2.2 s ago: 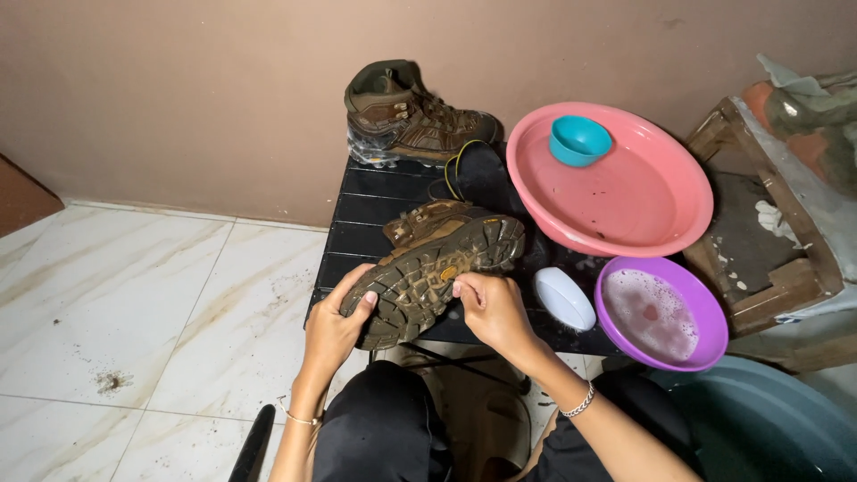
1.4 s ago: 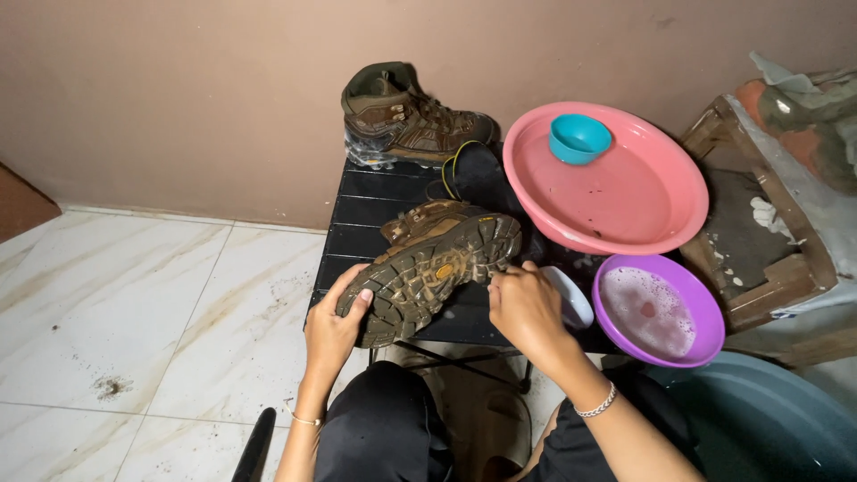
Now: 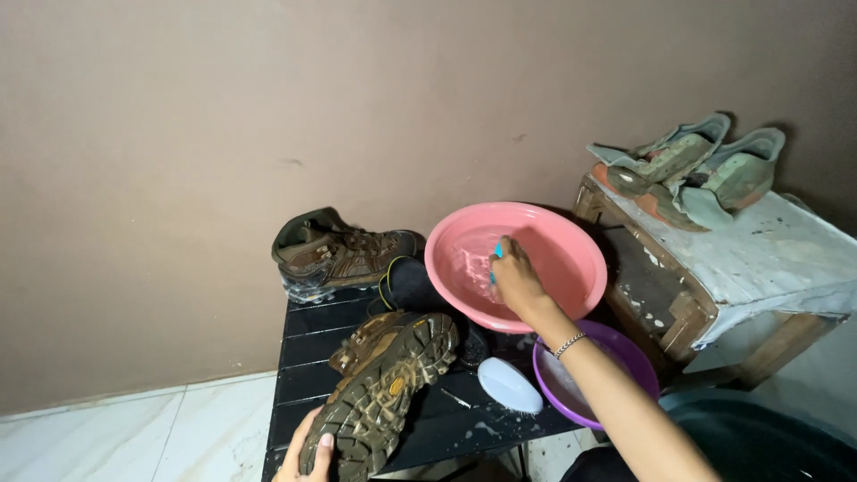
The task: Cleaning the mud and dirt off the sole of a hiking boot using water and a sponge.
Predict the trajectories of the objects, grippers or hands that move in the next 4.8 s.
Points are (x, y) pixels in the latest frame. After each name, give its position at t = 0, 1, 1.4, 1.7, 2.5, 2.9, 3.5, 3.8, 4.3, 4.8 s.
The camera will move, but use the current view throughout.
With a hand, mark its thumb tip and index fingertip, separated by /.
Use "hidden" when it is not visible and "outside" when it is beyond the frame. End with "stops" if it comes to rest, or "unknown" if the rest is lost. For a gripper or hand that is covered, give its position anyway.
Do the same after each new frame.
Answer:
small turquoise plastic bowl: (498, 258) (395, 329) (429, 312) (505, 297) (460, 303) stops
thin metal pick: (457, 399) (457, 399) (457, 399) (457, 399) (423, 382) (407, 375) (408, 381) hidden hidden hidden
left hand: (328, 436)/(323, 411) (314, 419)/(311, 398) (311, 416)/(309, 395) (303, 414)/(305, 396) (305, 418)/(307, 399) (313, 420)/(311, 400) (323, 429)/(317, 403) stops
right hand: (510, 280)/(499, 265) (426, 346)/(440, 326) (446, 329)/(464, 311) (509, 298)/(529, 291) (466, 414)/(465, 390) (417, 380)/(418, 382) (422, 389)/(413, 386) (421, 406)/(409, 404) (418, 393)/(412, 391) (408, 429)/(404, 436)

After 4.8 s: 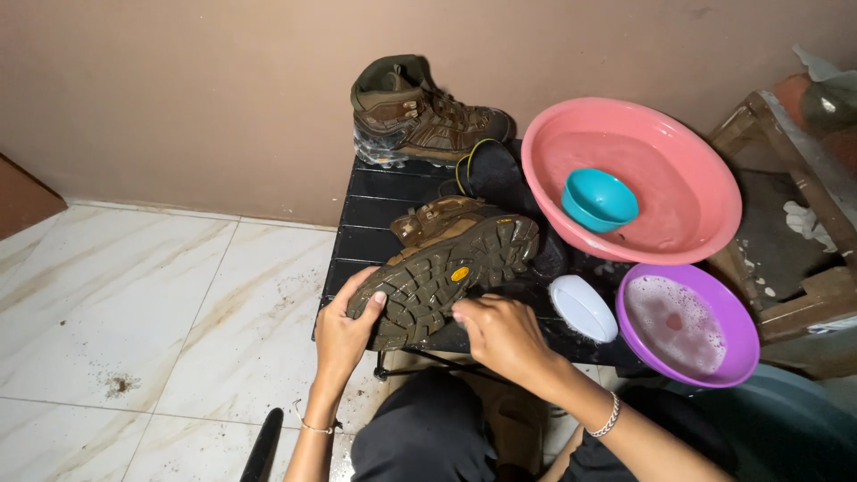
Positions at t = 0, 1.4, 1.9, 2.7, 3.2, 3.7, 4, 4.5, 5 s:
thin metal pick: hidden (484, 269) (494, 269) (477, 273) (462, 282) hidden hidden hidden hidden
left hand: (382, 294)/(379, 268) (369, 283)/(373, 266) (353, 285)/(365, 269) (407, 294)/(388, 269) (407, 290)/(387, 270) (405, 290)/(387, 268) (403, 289)/(386, 267) stops
right hand: (468, 318)/(461, 323) (501, 276)/(491, 282) (503, 269)/(506, 273) (484, 280)/(491, 286) (472, 286)/(480, 291) (470, 281)/(479, 286) (469, 277)/(478, 291) (456, 282)/(459, 292) (452, 284)/(467, 299)

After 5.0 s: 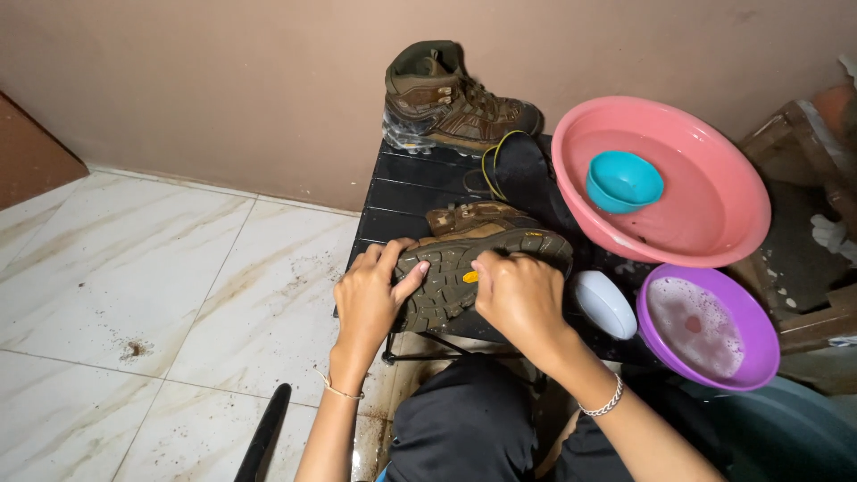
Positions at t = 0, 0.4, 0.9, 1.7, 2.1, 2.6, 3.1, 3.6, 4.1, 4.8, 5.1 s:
left hand: (425, 266)/(412, 246) (425, 265)/(411, 246) (429, 265)/(412, 247) (432, 265)/(414, 248) (434, 266)/(416, 249) (436, 268)/(415, 249) (435, 269)/(415, 250) (437, 273)/(418, 253) (439, 276)/(418, 254) (447, 304)/(418, 251) (443, 306)/(413, 244)
right hand: (479, 268)/(492, 283) (479, 259)/(487, 275) (469, 267)/(481, 282) (463, 272)/(479, 289) (472, 265)/(484, 280) (468, 264)/(481, 279) (470, 266)/(480, 284) (469, 265)/(483, 288) (482, 261)/(495, 284) (447, 269)/(458, 286) (446, 269)/(459, 284)

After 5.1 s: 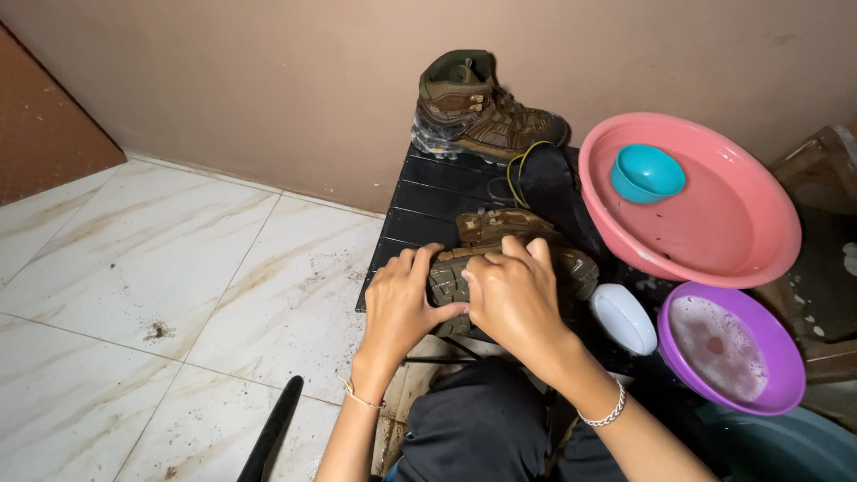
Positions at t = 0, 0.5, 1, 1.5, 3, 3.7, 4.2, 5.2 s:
thin metal pick: hidden (569, 253) (542, 273) hidden (576, 256) (598, 255) (571, 268) (599, 249)
left hand: (464, 310)/(438, 248) (458, 287)/(430, 254) (452, 265)/(431, 250) (451, 261)/(430, 248) (461, 271)/(437, 250) (466, 275)/(442, 252) stops
right hand: (470, 275)/(481, 290) (584, 266)/(584, 261) (548, 281)/(555, 281) (517, 303)/(525, 303) (582, 258)/(584, 266) (604, 257)/(611, 267) (579, 272)/(584, 285) (605, 249)/(608, 257)

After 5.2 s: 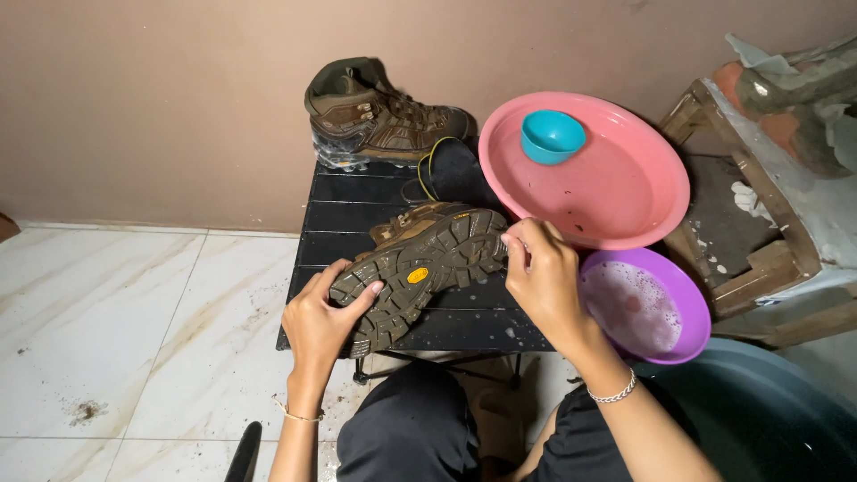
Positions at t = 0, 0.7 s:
right hand: (505, 235)/(508, 242) (487, 234)/(494, 244)

